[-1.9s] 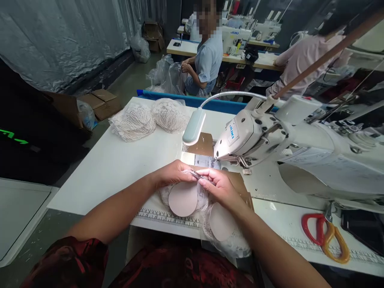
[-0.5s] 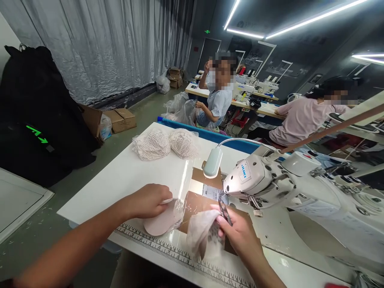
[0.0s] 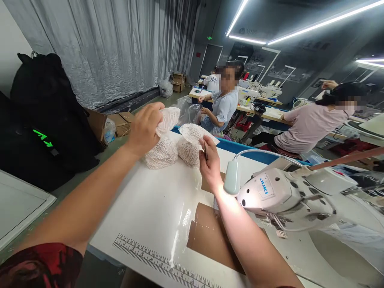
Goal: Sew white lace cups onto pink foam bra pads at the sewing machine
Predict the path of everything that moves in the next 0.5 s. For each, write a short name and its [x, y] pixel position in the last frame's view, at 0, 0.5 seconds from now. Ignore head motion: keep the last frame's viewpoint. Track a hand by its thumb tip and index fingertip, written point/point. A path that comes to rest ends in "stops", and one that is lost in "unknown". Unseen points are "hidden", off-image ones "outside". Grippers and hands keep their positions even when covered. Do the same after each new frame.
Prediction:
white lace cup with pink foam pad: [167, 119] [166, 150]
white lace cup with pink foam pad: [195, 134] [189, 147]
left hand: [160, 126]/[164, 123] [173, 160]/[170, 143]
right hand: [201, 151]/[198, 140] [198, 161]/[195, 154]

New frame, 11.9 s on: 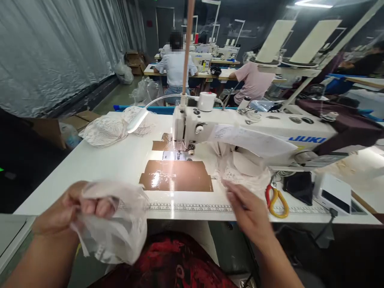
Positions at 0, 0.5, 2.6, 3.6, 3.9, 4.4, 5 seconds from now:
white lace cup with pink foam pad: [114, 222] [116, 200] [105, 167] [103, 163] stops
white lace cup with pink foam pad: hidden hidden hidden [157, 258] [161, 251] [146, 256] [157, 231]
left hand: [79, 205]/[97, 210] [115, 175]/[123, 169] [117, 188]/[111, 164] [146, 262]/[158, 208] [153, 261]/[171, 235] [144, 271]/[161, 253] [134, 276]/[159, 238]
right hand: [233, 193]/[225, 179] [152, 196]/[144, 187] unknown

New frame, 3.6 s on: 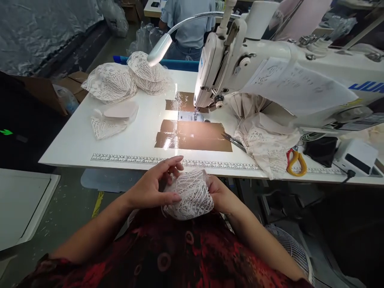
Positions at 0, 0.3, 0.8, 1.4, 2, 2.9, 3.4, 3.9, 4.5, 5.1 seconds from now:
white lace cup with pink foam pad: [189, 194] [192, 190] [180, 191] [186, 175] [175, 178] [186, 155] [185, 153] [189, 149] [188, 135] [186, 134]
left hand: [180, 197]/[185, 156] [189, 195]/[199, 179] [184, 200]/[193, 191] [168, 206]/[185, 182] [165, 192]/[168, 169] [183, 146]/[185, 151] [185, 140]/[184, 149] [185, 151]/[189, 151] [179, 146]/[182, 137] [177, 138]/[182, 131]
right hand: [191, 202]/[183, 194] [193, 191]/[189, 175] [203, 169]/[188, 180] [197, 178]/[192, 181] [187, 179]/[185, 176] [188, 146]/[190, 152] [189, 144]/[191, 145] [197, 133]/[199, 139] [205, 124]/[204, 126] [204, 123]/[205, 123]

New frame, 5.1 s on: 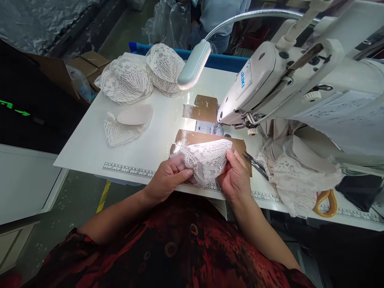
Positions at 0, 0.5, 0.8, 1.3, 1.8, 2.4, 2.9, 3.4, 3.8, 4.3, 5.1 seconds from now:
white lace cup with pink foam pad: [205, 161] [206, 156] [204, 156] [201, 156] [201, 159] [194, 157] [193, 158] [201, 159] [199, 161] [202, 159] [185, 180]
left hand: [195, 171]/[201, 158] [195, 165]/[198, 150] [192, 165]/[195, 160] [184, 164]/[188, 153] [183, 145]/[186, 156] [174, 151]/[181, 151] [174, 153]/[180, 154] [182, 155]/[189, 164] [180, 154]/[189, 166] [177, 152]/[185, 168] [186, 184]/[189, 162]
right hand: [226, 149]/[227, 147] [228, 147]/[227, 145] [226, 146]/[223, 143] [218, 153]/[215, 143] [220, 152]/[214, 149] [214, 157]/[216, 153] [221, 156]/[219, 165] [223, 155]/[220, 162] [227, 154]/[226, 157] [227, 151]/[226, 151] [191, 179]/[191, 174]

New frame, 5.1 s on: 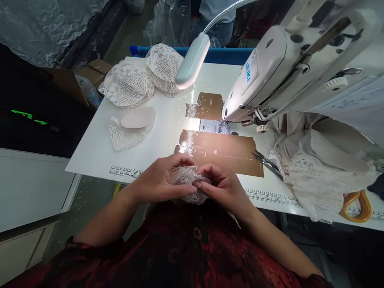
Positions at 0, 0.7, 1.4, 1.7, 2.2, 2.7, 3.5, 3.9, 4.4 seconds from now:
white lace cup with pink foam pad: [188, 184] [193, 183] [194, 185] [196, 166] [201, 165] [197, 177] [200, 181] [174, 114] [199, 132]
left hand: [190, 188]/[192, 164] [195, 172]/[196, 172] [197, 169]/[197, 174] [161, 152]/[196, 156] [191, 178]/[195, 165] [167, 172]/[161, 147] [207, 158]/[197, 165] [193, 123]/[187, 131] [221, 151]/[213, 152]
right hand: [196, 182]/[195, 176] [200, 169]/[200, 173] [200, 170]/[199, 173] [224, 150]/[221, 152] [225, 145]/[217, 144] [209, 166]/[208, 169] [211, 163]/[213, 167] [245, 148]/[239, 148] [225, 147]/[217, 147]

